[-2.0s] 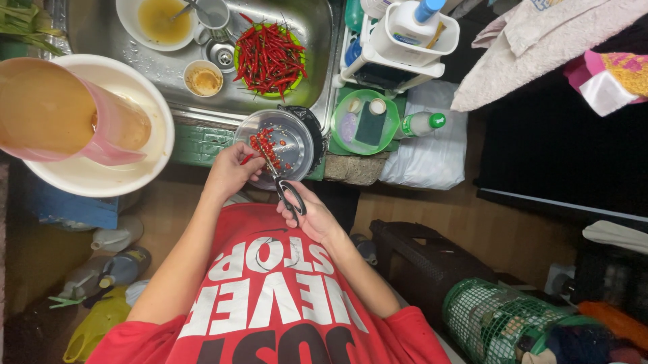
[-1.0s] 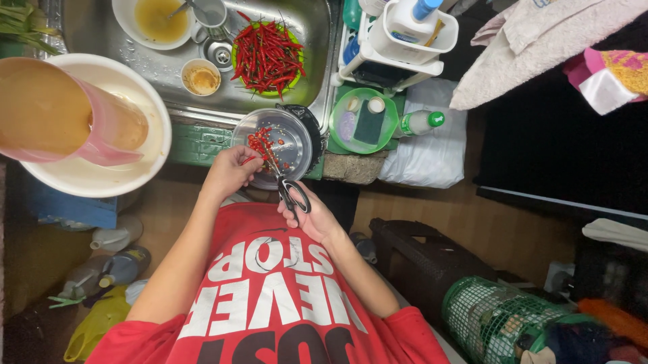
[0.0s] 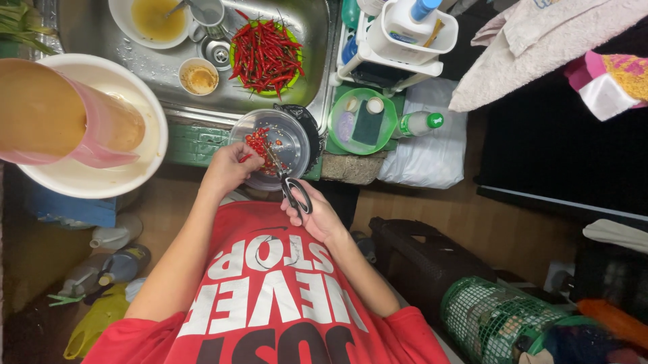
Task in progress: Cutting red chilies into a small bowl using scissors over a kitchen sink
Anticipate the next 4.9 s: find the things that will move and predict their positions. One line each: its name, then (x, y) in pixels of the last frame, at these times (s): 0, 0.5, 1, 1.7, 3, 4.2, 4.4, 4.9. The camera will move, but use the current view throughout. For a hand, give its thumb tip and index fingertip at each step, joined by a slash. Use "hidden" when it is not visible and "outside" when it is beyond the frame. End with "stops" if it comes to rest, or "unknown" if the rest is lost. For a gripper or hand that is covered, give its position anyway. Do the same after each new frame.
left hand: (260, 162)/(257, 161) (251, 160)/(257, 150) (247, 168)/(245, 145) (251, 160)/(254, 154) (251, 161)/(252, 157) (256, 164)/(258, 159) stops

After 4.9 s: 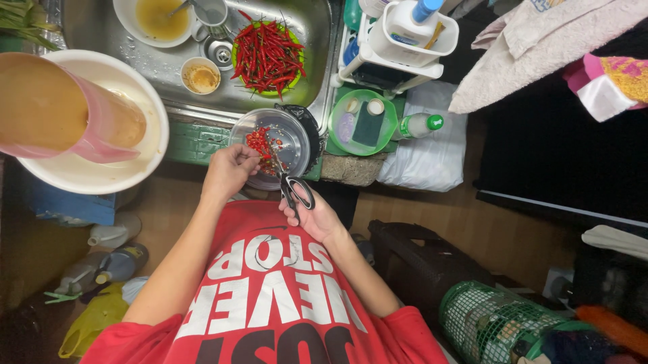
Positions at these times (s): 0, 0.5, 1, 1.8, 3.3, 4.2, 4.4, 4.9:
left hand: (256, 163)/(259, 159) (258, 164)/(260, 160) (262, 165)/(264, 161) (262, 165)/(265, 161) (256, 166)/(259, 161) outside outside (36, 221)/(8, 200)
right hand: (293, 187)/(288, 190) (285, 196)/(283, 186) (288, 190)/(285, 186) (290, 188)/(285, 187) (288, 194)/(283, 186) (304, 180)/(301, 179) stops

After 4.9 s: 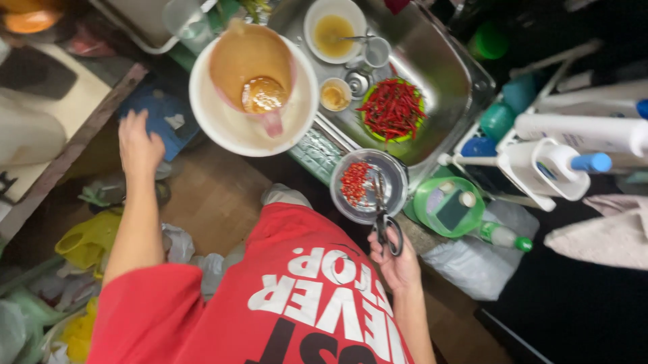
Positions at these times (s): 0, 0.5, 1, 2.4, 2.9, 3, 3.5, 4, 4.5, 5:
black-handled scissors: (382, 213) (377, 216) (376, 221) (381, 217) (375, 215) (371, 215) stops
left hand: (150, 136)/(144, 109) (359, 154)/(369, 144) (358, 122)/(365, 123) (401, 128)/(400, 113) (360, 193)/(361, 187) (359, 193)/(360, 189) (359, 194)/(359, 187) stops
right hand: (388, 232)/(382, 228) (373, 234)/(375, 220) (370, 239)/(376, 224) (375, 234)/(379, 218) (375, 233)/(373, 217) (369, 233)/(370, 217) (368, 234)/(367, 219) (365, 235)/(365, 220) (365, 234)/(363, 219) (369, 231)/(363, 222)

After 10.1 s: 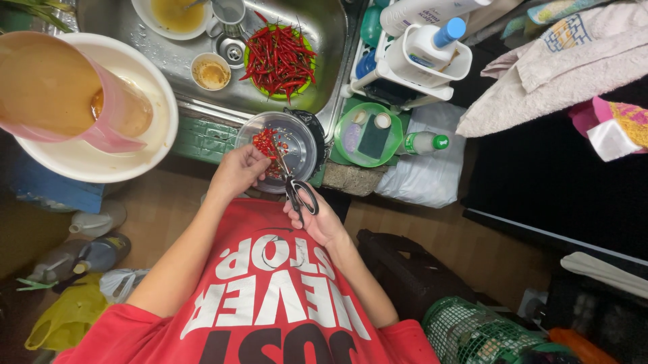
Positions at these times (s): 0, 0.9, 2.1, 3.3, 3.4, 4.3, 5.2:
left hand: (269, 162)/(266, 166) (262, 169)/(262, 171) (199, 192)/(196, 172) (273, 53)/(273, 52) (275, 47)/(272, 44) (282, 35)/(282, 33) (262, 132)/(262, 127)
right hand: (299, 192)/(291, 186) (288, 199)/(284, 187) (296, 190)/(294, 178) (290, 195)/(294, 181) (290, 195)/(293, 182) (291, 197)/(295, 185) (305, 201)/(302, 200)

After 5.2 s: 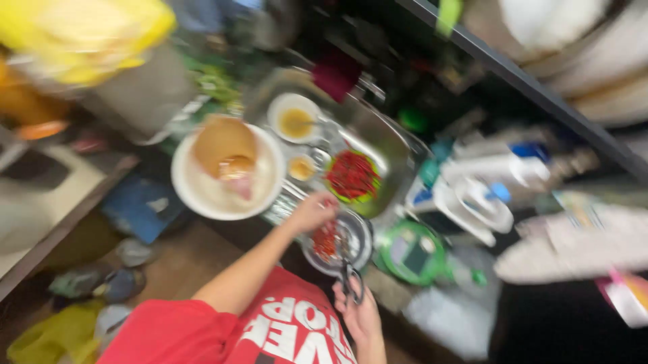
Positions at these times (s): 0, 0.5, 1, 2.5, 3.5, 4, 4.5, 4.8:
black-handled scissors: (346, 268) (347, 260) (347, 254) (333, 267) stops
left hand: (337, 212)/(337, 209) (318, 227)/(319, 224) (318, 232)/(316, 239) (324, 243)/(323, 237) stops

